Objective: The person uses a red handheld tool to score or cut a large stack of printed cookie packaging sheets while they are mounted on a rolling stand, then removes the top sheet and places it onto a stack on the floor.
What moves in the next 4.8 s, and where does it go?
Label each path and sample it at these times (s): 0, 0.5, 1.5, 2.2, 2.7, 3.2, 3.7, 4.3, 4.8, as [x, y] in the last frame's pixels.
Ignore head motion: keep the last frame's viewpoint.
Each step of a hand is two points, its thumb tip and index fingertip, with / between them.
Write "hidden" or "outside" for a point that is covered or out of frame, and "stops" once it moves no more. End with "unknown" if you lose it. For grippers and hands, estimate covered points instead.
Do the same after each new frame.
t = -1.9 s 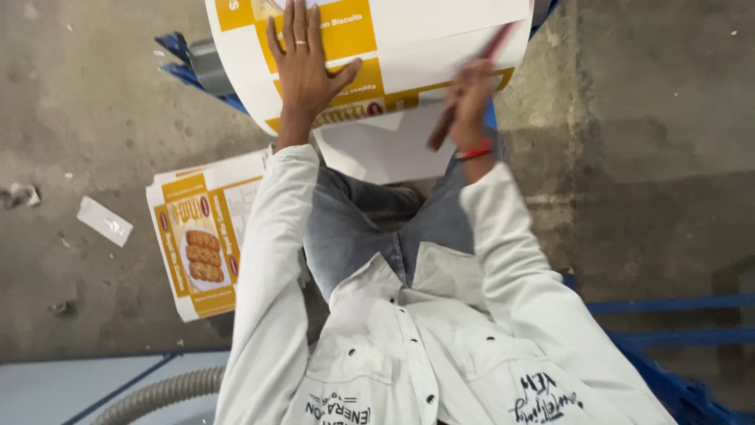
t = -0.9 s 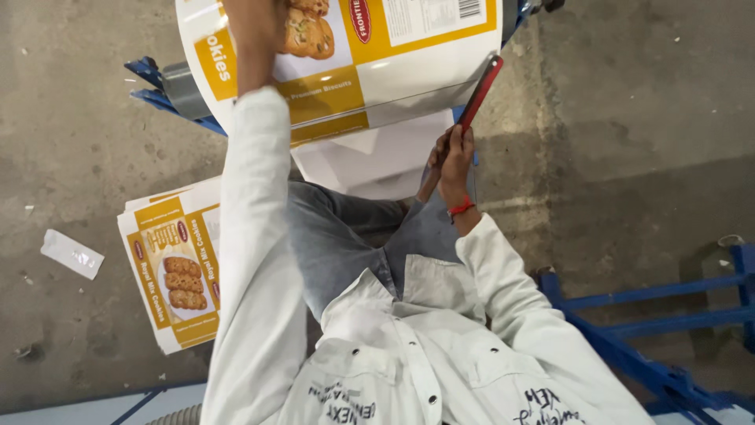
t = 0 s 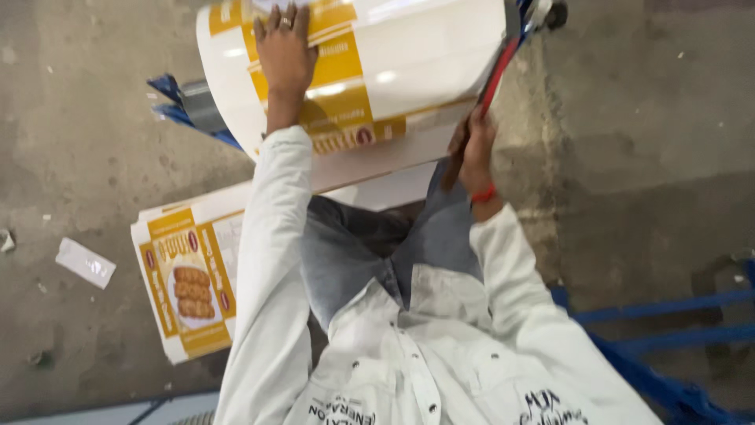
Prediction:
red knife with wooden handle: [480, 112] [446, 92] [475, 106] [468, 93] [443, 91] [449, 105] [459, 91] [432, 85] [433, 98]
roll of printed cookie packaging sheets: [354, 73] [367, 69] [363, 75] [372, 58] [375, 67] [378, 78] [365, 71] [366, 75] [384, 84]
bundle of cut cookie packaging sheets: hidden [370, 15] [348, 4] outside [371, 11] [374, 36] [358, 26] [349, 32] [390, 30]
left hand: [315, 52]/[306, 10] [329, 50]/[316, 3] [330, 42]/[322, 0] [335, 19]/outside unknown
right hand: [479, 106]/[470, 118] [450, 88]/[445, 108] [472, 96]/[465, 108] [474, 87]/[466, 103] [442, 82]/[437, 97] [460, 82]/[447, 96] [461, 85]/[455, 97] [431, 86]/[428, 103] [441, 85]/[437, 98]

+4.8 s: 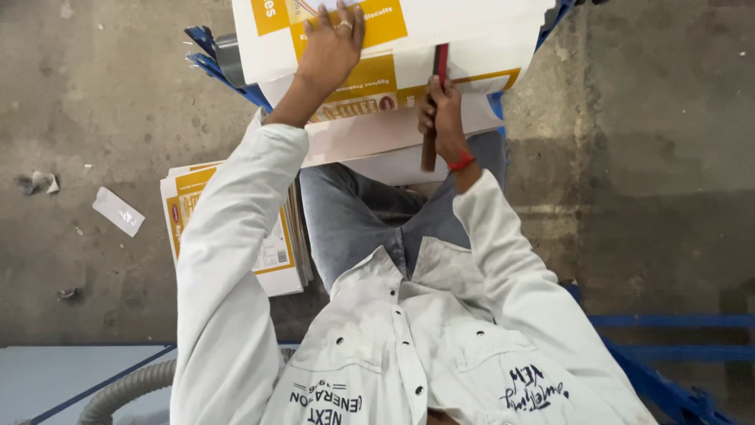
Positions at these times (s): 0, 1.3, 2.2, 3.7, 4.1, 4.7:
red knife with wooden handle: [436, 92] [495, 67] [284, 114] [466, 92] [513, 78] [466, 80]
roll of printed cookie packaging sheets: [389, 78] [370, 55] hidden [406, 83] [404, 77] [401, 69]
bundle of cut cookie packaging sheets: [395, 24] outside hidden [409, 22] [402, 18] [393, 14]
left hand: [347, 39]/[354, 5] [330, 2]/outside unknown
right hand: [445, 79]/[440, 92] [493, 64]/[478, 78] [323, 141]/[313, 121] [466, 77]/[459, 92] [510, 74]/[496, 81] [474, 77]/[466, 90]

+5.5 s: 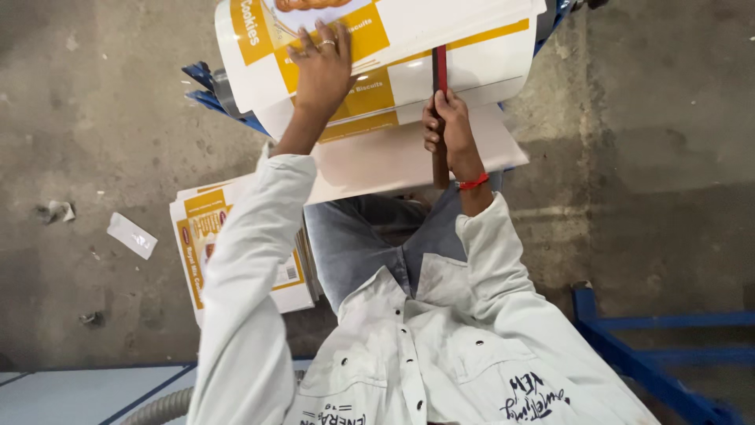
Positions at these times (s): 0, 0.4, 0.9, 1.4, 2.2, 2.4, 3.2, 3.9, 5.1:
red knife with wooden handle: [440, 102] [480, 113] [446, 110] [436, 125] [427, 192] [445, 293] [429, 320] stops
bundle of cut cookie packaging sheets: [377, 29] [385, 21] [381, 34] [388, 43] [384, 25] [383, 31] [369, 128] [405, 186] [341, 150]
left hand: [349, 61]/[333, 15] [341, 42]/[344, 17] [346, 49]/[343, 19] [349, 59]/[348, 26] [362, 70]/[354, 15] [358, 84]/[353, 38] [343, 213]/[335, 180] [215, 251]/[256, 226] [323, 255]/[322, 239]
right hand: [440, 85]/[433, 102] [480, 104]/[466, 115] [449, 96]/[441, 110] [437, 113]/[433, 116] [442, 185]/[444, 192] [456, 282]/[457, 272] [493, 150]/[488, 137] [559, 252]/[554, 233] [463, 100]/[450, 95]

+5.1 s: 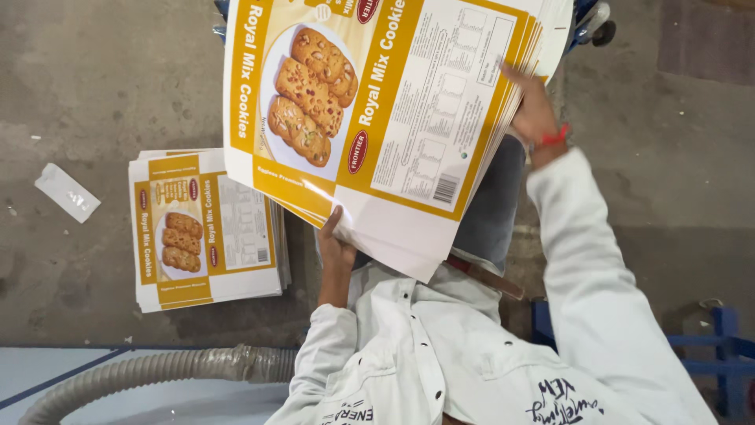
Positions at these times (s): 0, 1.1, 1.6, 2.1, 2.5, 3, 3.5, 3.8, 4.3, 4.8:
red knife with wooden handle: [481, 275] [481, 275] [481, 275] [481, 275] [466, 266] [453, 258] [499, 249] [598, 270] [625, 87] [556, 154]
bundle of cut cookie packaging sheets: [377, 106] [404, 135] [435, 120] [473, 90] [419, 102] [396, 146] [369, 134] [368, 123] [443, 117] [415, 115]
left hand: [341, 210]/[337, 198] [215, 236]/[191, 222] [142, 160]/[154, 143] [338, 151]/[332, 139] [366, 173]/[357, 164] [451, 191]/[446, 188] [455, 205]/[459, 197] [457, 199]/[457, 193] [469, 203]/[469, 198] [423, 191]/[430, 183]
right hand: [503, 72]/[488, 69] [599, 149]/[572, 139] unknown

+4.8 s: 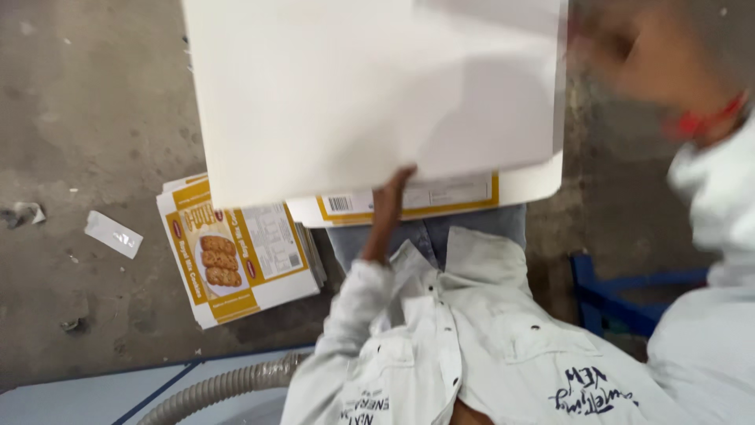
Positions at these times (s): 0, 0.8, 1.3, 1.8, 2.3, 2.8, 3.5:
red knife with wooden handle: [543, 110] [450, 229] stops
bundle of cut cookie packaging sheets: [383, 94] [439, 96] [387, 111] [409, 81] [393, 99] [387, 91] [397, 92]
left hand: [406, 175]/[414, 165] [497, 168]/[509, 159] [512, 185]/[535, 180] [317, 163]/[307, 172] [238, 145]/[214, 154] [220, 92]/[236, 103] [240, 152]/[222, 121]

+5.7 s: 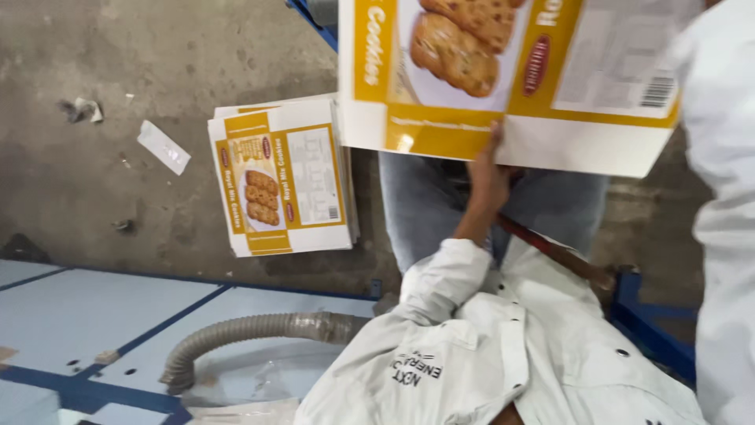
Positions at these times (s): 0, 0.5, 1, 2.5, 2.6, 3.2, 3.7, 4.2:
bundle of cut cookie packaging sheets: [513, 59] [623, 68] [631, 25] [619, 44] [614, 45] [615, 59] [426, 124] [237, 212]

